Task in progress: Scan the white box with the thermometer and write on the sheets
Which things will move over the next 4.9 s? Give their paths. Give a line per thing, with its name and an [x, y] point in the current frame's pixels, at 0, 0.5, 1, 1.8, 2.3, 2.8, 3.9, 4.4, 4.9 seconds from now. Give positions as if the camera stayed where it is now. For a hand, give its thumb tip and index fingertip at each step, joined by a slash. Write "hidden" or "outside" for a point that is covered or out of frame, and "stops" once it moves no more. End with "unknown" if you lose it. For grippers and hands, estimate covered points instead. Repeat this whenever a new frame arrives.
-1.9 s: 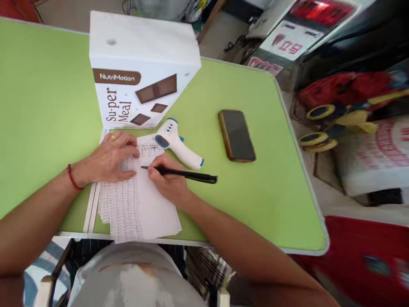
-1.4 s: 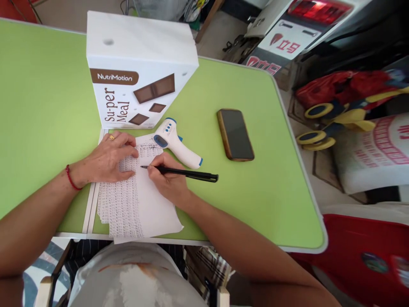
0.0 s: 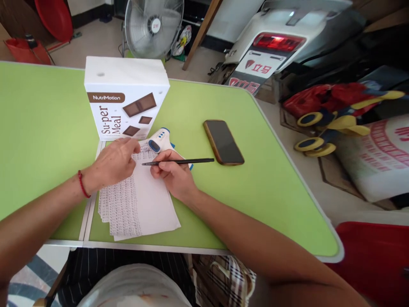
white NutriMotion box: [125, 99] [125, 99] [125, 99] [125, 99] [128, 110] [131, 118] stops
white and blue infrared thermometer: [163, 142] [163, 142] [163, 142] [163, 142] [165, 146] [153, 169] [146, 169] stops
black pen: [179, 162] [177, 160] [176, 163] [157, 180] [162, 177] hidden hidden hidden hidden
left hand: [129, 161]/[136, 158] [151, 173]/[148, 165] [148, 163]/[145, 165] [112, 124]/[86, 102] unknown
right hand: [158, 166]/[159, 164] [161, 159]/[160, 159] [159, 162]/[157, 159] [155, 171]/[144, 173] [168, 156]/[169, 148] [148, 192]/[147, 181] [140, 183]/[136, 176] [142, 185]/[137, 174] [141, 186]/[138, 173]

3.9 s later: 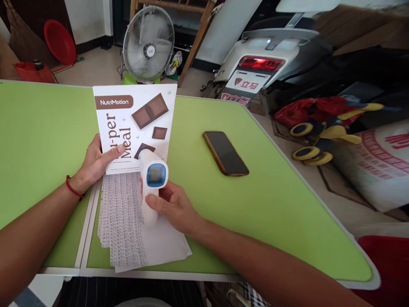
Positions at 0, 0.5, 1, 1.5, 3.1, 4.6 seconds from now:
white NutriMotion box: [135, 126] [134, 127] [134, 127] [134, 127] [134, 115] [134, 115]
white and blue infrared thermometer: [151, 182] [152, 181] [152, 182] [155, 182] [174, 161] [174, 161]
black pen: hidden hidden hidden hidden [189, 177] [179, 176]
left hand: [124, 147]/[117, 137] [126, 146]/[118, 137] [126, 147]/[118, 137] [124, 147]/[117, 137] [127, 162]/[107, 125] [132, 160]/[110, 127]
right hand: [144, 198]/[139, 189] [146, 199]/[140, 187] [145, 201]/[141, 185] [148, 203]/[144, 186] [165, 173]/[153, 176] [151, 177]/[152, 180]

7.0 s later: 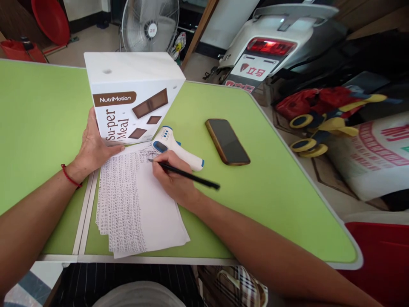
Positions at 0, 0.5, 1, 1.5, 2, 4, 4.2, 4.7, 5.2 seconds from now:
white NutriMotion box: [131, 97] [131, 98] [124, 80] [142, 107] [140, 106] [134, 98] stops
white and blue infrared thermometer: [176, 148] [176, 148] [196, 128] [166, 164] [161, 164] [169, 145] [176, 147] stops
black pen: [184, 174] [159, 184] [159, 184] [159, 184] [159, 184] [159, 184] [159, 184] [189, 178] [188, 166]
left hand: [126, 149]/[105, 112] [127, 141]/[105, 111] [121, 127]/[106, 111] [129, 139]/[116, 127] [128, 140]/[117, 127] [120, 132]/[92, 98] [119, 133]/[100, 114] [133, 162]/[133, 156] [132, 161]/[134, 160]
right hand: [155, 163]/[155, 167] [168, 157]/[155, 151] [172, 154]/[180, 136] [156, 173]/[150, 167] [154, 175]/[146, 167] [167, 155]/[168, 150] [152, 175]/[153, 169] [168, 162]/[165, 157] [154, 169]/[151, 165]

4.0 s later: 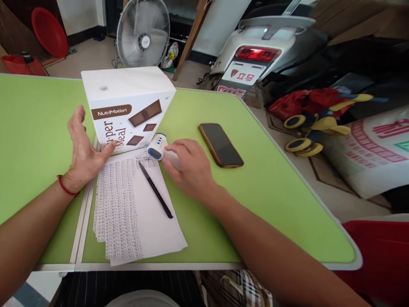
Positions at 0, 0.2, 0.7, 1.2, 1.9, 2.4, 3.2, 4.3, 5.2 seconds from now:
black pen: [155, 189] [156, 189] [182, 183] [181, 171] [177, 174] [174, 176] [177, 175] [177, 175] [166, 185]
left hand: [116, 140]/[89, 110] [115, 142]/[96, 126] [130, 169]/[130, 163] [129, 168]/[132, 166] stops
right hand: [162, 161]/[163, 155] [149, 180]/[149, 175] [162, 169]/[160, 164] [150, 174]/[147, 171] [149, 173]/[151, 177] [148, 174]/[150, 177] [151, 174]/[152, 178] [151, 172]/[154, 176] [155, 169]/[144, 165]

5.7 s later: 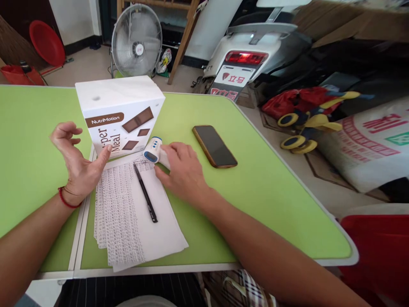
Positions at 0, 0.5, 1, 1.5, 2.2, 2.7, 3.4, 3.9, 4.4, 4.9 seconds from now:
white NutriMotion box: [120, 116] [118, 114] [129, 124] [130, 122] [130, 122] [131, 122] [129, 122] [126, 115] stops
white and blue infrared thermometer: [159, 153] [160, 147] [154, 171] [151, 172] [149, 174] [150, 174] [149, 173] [158, 167] [172, 161] [172, 161]
black pen: [146, 193] [146, 193] [146, 193] [146, 193] [146, 193] [146, 193] [146, 193] [146, 193] [146, 193] [192, 183]
left hand: [111, 145]/[79, 124] [114, 147]/[96, 126] [121, 150]/[113, 136] [119, 149]/[116, 137] [119, 149]/[116, 136] [120, 150]/[116, 136] [118, 149]/[110, 134] [117, 150]/[103, 127] [116, 153]/[106, 132] [110, 150]/[101, 142]
right hand: [157, 164]/[157, 151] [159, 161]/[164, 149] [149, 183]/[148, 179] [144, 183]/[142, 177] [145, 182]/[142, 178] [142, 184]/[142, 179] [143, 182]/[142, 176] [162, 176]/[161, 164] [157, 175]/[139, 173] [157, 173]/[161, 174]

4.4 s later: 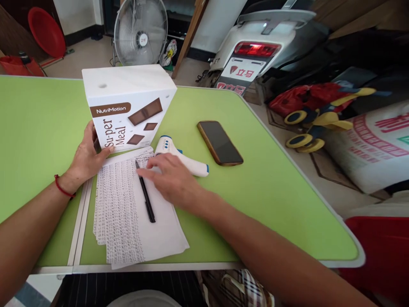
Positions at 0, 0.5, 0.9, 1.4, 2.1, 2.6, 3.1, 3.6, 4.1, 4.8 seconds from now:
white and blue infrared thermometer: [179, 156] [179, 156] [179, 156] [179, 156] [179, 156] [179, 156] [179, 156] [179, 156] [179, 156] [169, 152]
black pen: [145, 192] [199, 180] [182, 170] [174, 173] [177, 173] [177, 172] [178, 172] [179, 171] [162, 189] [145, 191]
left hand: [117, 147]/[108, 125] [111, 144]/[101, 135] [136, 193]/[139, 169] stops
right hand: [159, 171]/[141, 169] [159, 169]/[164, 170] [153, 173]/[154, 171] [149, 174]/[152, 177] [151, 174]/[153, 177] [151, 173]/[154, 177] [152, 174]/[154, 178] [152, 174]/[155, 178] [151, 174]/[140, 172] [171, 164]/[172, 154]

